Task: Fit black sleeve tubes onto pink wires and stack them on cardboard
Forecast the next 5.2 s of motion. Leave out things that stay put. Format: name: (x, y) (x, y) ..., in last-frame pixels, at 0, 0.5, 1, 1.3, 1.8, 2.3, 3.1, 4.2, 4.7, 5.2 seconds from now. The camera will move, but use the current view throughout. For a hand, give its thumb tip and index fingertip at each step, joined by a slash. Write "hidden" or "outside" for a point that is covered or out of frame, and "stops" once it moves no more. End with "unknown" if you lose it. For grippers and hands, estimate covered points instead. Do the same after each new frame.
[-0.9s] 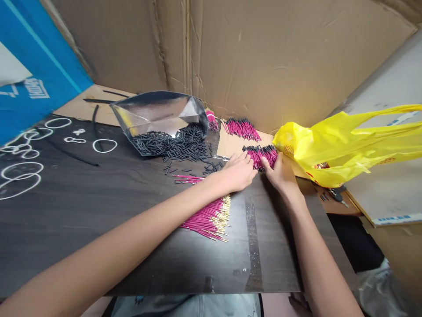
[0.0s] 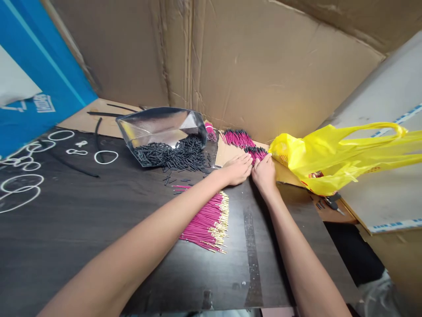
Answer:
bunch of pink wires with black sleeves: (256, 155) (257, 155) (258, 156) (254, 154) (254, 152) (261, 153) (263, 155) (255, 140) (253, 146) (259, 145)
left hand: (250, 171)/(252, 161) (248, 168)/(250, 157) (247, 167)/(250, 159) (237, 159)/(243, 159) (237, 160)/(240, 159) (236, 161)/(240, 160) (254, 150)/(261, 148) (248, 150)/(250, 148) (247, 145)/(248, 146) (251, 147)/(250, 146)
right hand: (258, 161)/(270, 155) (264, 157)/(266, 157) (254, 155)/(267, 155) (245, 155)/(269, 150) (250, 156)/(270, 150) (262, 158)/(268, 155) (265, 160)/(267, 155) (257, 143)/(266, 137) (249, 144)/(253, 143) unknown

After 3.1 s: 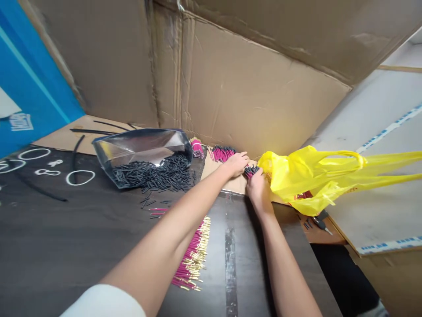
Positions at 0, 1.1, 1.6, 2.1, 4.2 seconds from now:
bunch of pink wires with black sleeves: (252, 173) (244, 158) (242, 164) (247, 164) (247, 160)
left hand: (243, 168)/(250, 166) (237, 168)/(239, 166) (236, 163)/(237, 164) (239, 165)/(239, 165) (252, 169)/(248, 159)
right hand: (253, 179)/(255, 174) (247, 160)/(255, 155) (238, 161)/(243, 160) unknown

